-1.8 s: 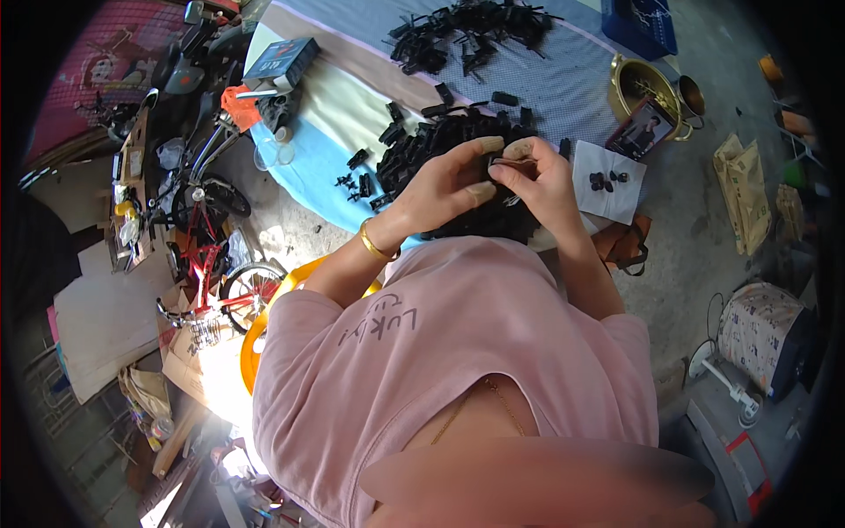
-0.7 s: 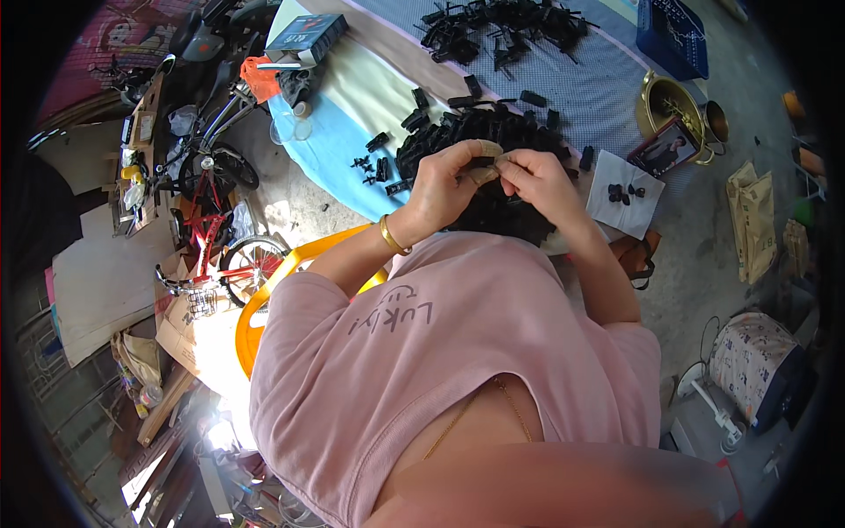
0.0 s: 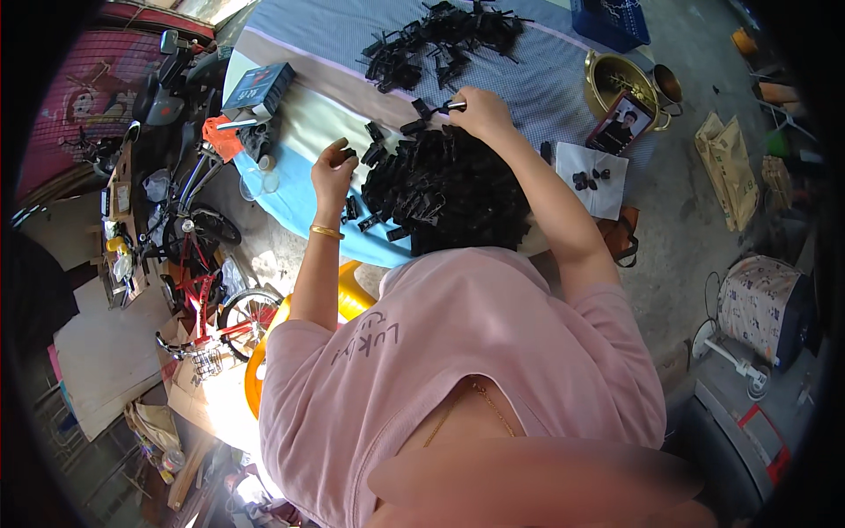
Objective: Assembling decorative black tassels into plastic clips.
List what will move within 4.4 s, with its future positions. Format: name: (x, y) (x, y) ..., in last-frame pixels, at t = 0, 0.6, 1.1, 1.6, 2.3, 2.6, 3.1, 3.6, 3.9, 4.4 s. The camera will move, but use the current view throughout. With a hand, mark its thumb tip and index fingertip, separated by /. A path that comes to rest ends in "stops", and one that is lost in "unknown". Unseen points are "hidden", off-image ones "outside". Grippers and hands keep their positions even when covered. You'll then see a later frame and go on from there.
small metal tweezers: (456, 106) (462, 144) (469, 200) (463, 207) hidden hidden hidden (455, 101) (456, 89) hidden
black plastic clip: (445, 107) (428, 204) (437, 155) (438, 163) (469, 191) (459, 180) (441, 160) (395, 150) hidden hidden
black plastic clip: hidden hidden hidden hidden hidden hidden hidden hidden (450, 77) (426, 127)
left hand: (354, 160)/(346, 140) (409, 177)/(461, 186) (443, 169)/(439, 139) (442, 173)/(435, 149) (450, 228)/(454, 171) (456, 194)/(453, 186) (446, 172)/(443, 150) (409, 160)/(400, 140) (406, 153)/(398, 137) (422, 146)/(431, 107)
right hand: (456, 117)/(464, 106) (464, 203)/(465, 199) (461, 158)/(452, 153) (452, 165)/(446, 166) (477, 188)/(479, 176) (463, 181)/(462, 167) (459, 162)/(455, 165) (445, 116)/(453, 108) (458, 91)/(461, 90) (446, 163)/(450, 152)

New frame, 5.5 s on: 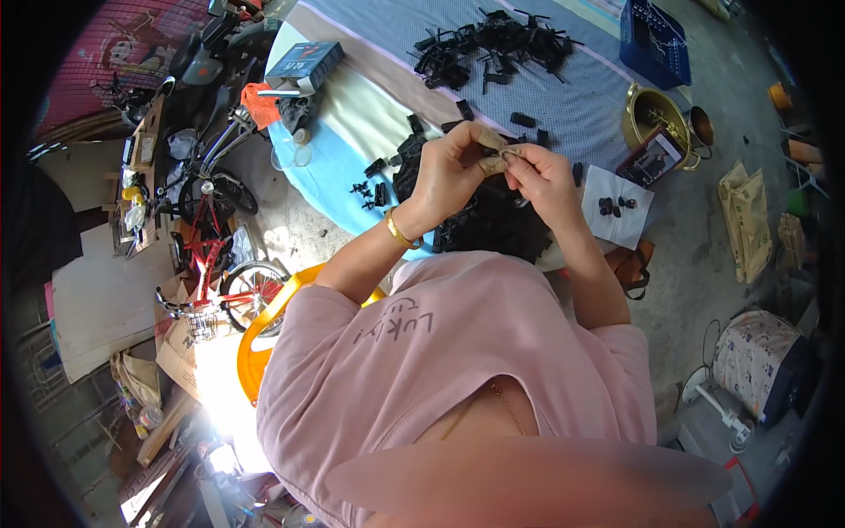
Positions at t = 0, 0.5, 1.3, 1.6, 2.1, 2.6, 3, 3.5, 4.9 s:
small metal tweezers: (523, 201) hidden hidden hidden (501, 106) (480, 96) hidden hidden (524, 147)
black plastic clip: hidden hidden hidden hidden hidden (465, 108) (482, 140) (493, 127) (502, 159)
left hand: (499, 166)/(497, 145) (488, 174)/(506, 128) (487, 158)/(482, 145) (488, 158)/(484, 140) (462, 156)/(455, 129) (449, 117)/(451, 108) (468, 142)/(491, 128) (497, 143)/(491, 120) (498, 158)/(507, 134)
right hand: (509, 159)/(499, 161) (500, 163)/(509, 146) (512, 152)/(505, 147) (503, 152)/(498, 152) (491, 116)/(487, 108) (487, 101)/(483, 93) (491, 157)/(484, 145) (512, 138)/(503, 138) (507, 155)/(514, 146)

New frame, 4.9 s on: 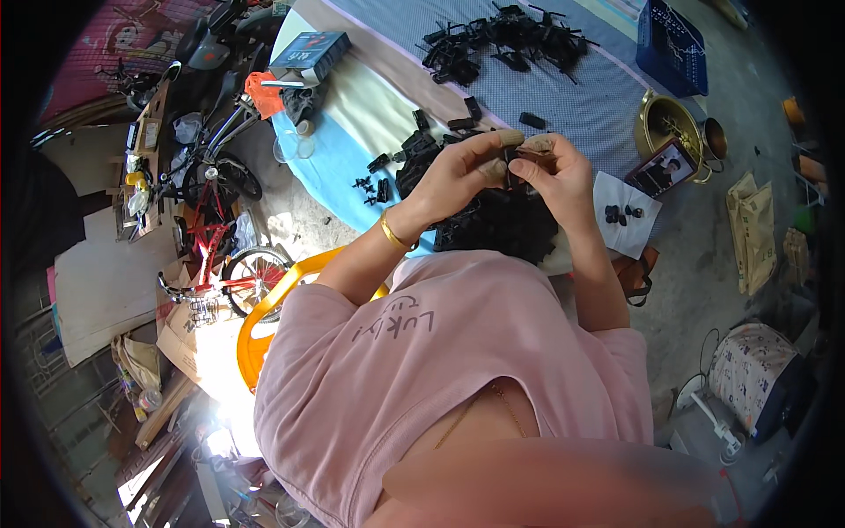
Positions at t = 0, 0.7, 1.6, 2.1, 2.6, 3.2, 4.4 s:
small metal tweezers: (532, 154) hidden (502, 85) (507, 132) (510, 202) hidden hidden
black plastic clip: (508, 165) (492, 149) hidden hidden hidden hidden hidden
black plastic clip: hidden hidden (493, 82) (486, 130) (485, 137) (484, 150) (501, 145)
left hand: (504, 165)/(515, 139) (501, 158)/(498, 137) (454, 109)/(469, 107) (484, 136)/(493, 111) (488, 154)/(490, 121) (491, 164)/(493, 139) (500, 171)/(494, 165)
right hand: (514, 162)/(522, 152) (507, 152)/(497, 155) (502, 94)/(502, 79) (529, 145)/(527, 130) (508, 149)/(497, 149) (502, 156)/(491, 157) (520, 164)/(518, 153)

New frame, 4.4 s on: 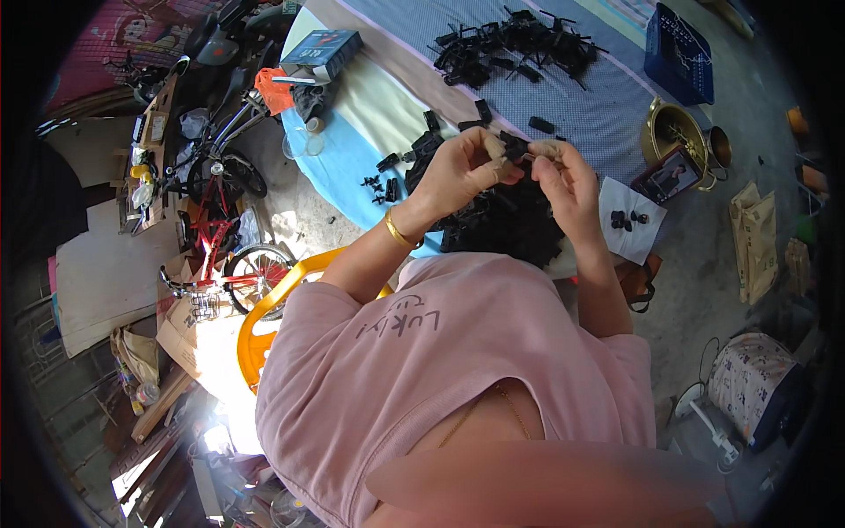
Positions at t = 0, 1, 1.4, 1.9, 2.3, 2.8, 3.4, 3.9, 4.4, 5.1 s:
small metal tweezers: hidden hidden hidden hidden (523, 189) (531, 195) (543, 204) (535, 198) (550, 173) (562, 151)
black plastic clip: hidden (529, 74) (515, 81) (510, 157) (497, 147) (498, 157) (525, 186) (510, 149) (499, 148) (485, 140)
left hand: (512, 172)/(506, 166) (494, 187)/(500, 163) (465, 130)/(469, 121) (505, 165)/(519, 147) (510, 165)/(506, 139) (507, 168)/(501, 147) (496, 217)/(523, 158) (508, 177)/(506, 169) (503, 163)/(503, 140) (495, 152)/(494, 127)
right hand: (532, 166)/(530, 155) (526, 83)/(541, 73) (519, 94)/(525, 83) (533, 165)/(528, 144) (516, 153)/(506, 149) (511, 159)/(500, 158) (535, 181)/(533, 164) (527, 157)/(524, 152) (516, 156)/(513, 161) (538, 106)/(539, 109)

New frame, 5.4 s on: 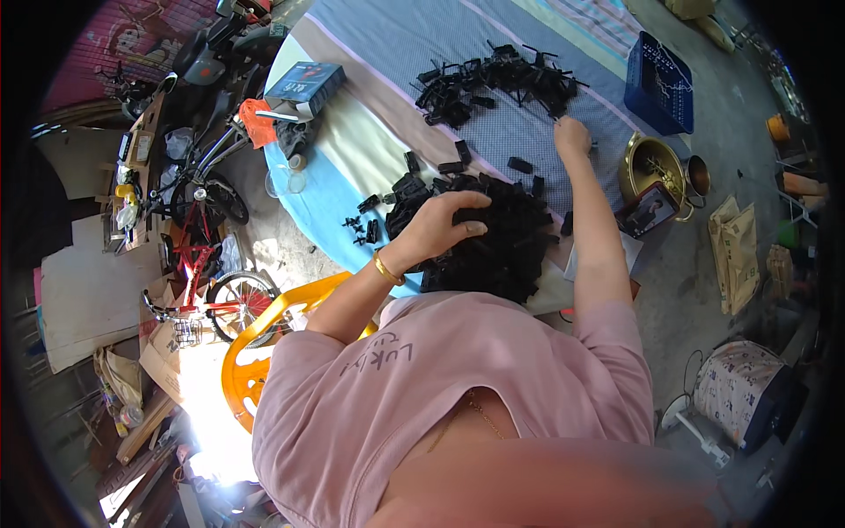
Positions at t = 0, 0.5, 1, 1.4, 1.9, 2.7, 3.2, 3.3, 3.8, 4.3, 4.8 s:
small metal tweezers: hidden hidden hidden hidden hidden hidden (526, 201) (541, 121) (542, 123) hidden hidden
black plastic clip: (558, 112) (482, 161) (479, 184) (479, 197) (500, 228) (485, 201) hidden hidden hidden hidden hidden
black plastic clip: hidden hidden hidden hidden hidden hidden hidden hidden (534, 116) (500, 190) (480, 188)
left hand: (479, 227)/(483, 201) (480, 169)/(491, 142) (492, 204)/(487, 174) (487, 207)/(482, 188) (481, 264)/(497, 199) (488, 214)/(484, 191) (472, 210)/(471, 186) (472, 217)/(473, 194) (461, 162)/(466, 150) (492, 193)/(505, 186) (484, 207)/(489, 172)
right hand: (556, 123)/(562, 124) (494, 198)/(495, 188) (498, 192)/(488, 192) (494, 197)/(483, 202) (508, 227)/(515, 216) (498, 207)/(493, 210) (504, 169)/(504, 167) (527, 128)/(536, 123) (538, 129)/(544, 124) (508, 200)/(512, 186) (497, 200)/(486, 198)

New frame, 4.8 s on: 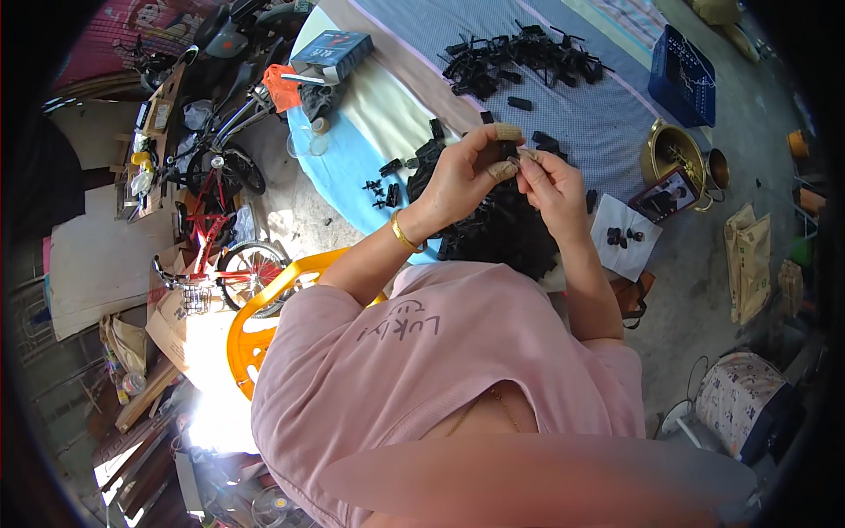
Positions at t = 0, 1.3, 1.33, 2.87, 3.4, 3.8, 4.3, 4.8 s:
small metal tweezers: hidden hidden hidden (498, 93) hidden hidden hidden (533, 183)
black plastic clip: (507, 149) (526, 192) (525, 185) hidden hidden hidden hidden hidden
black plastic clip: hidden hidden hidden hidden (504, 140) (492, 137) (499, 158) (512, 189)
left hand: (511, 167)/(518, 134) (517, 210)/(516, 199) (518, 203)/(514, 192) (492, 181)/(493, 163) (497, 131)/(520, 124) (504, 156)/(503, 125) (508, 172)/(505, 148) (510, 218)/(527, 165)
right hand: (524, 162)/(512, 160) (532, 203)/(529, 188) (531, 189)/(530, 176) (496, 96)/(502, 86) (524, 147)/(521, 137) (539, 154)/(526, 143) (517, 162)/(505, 163) (514, 196)/(524, 179)

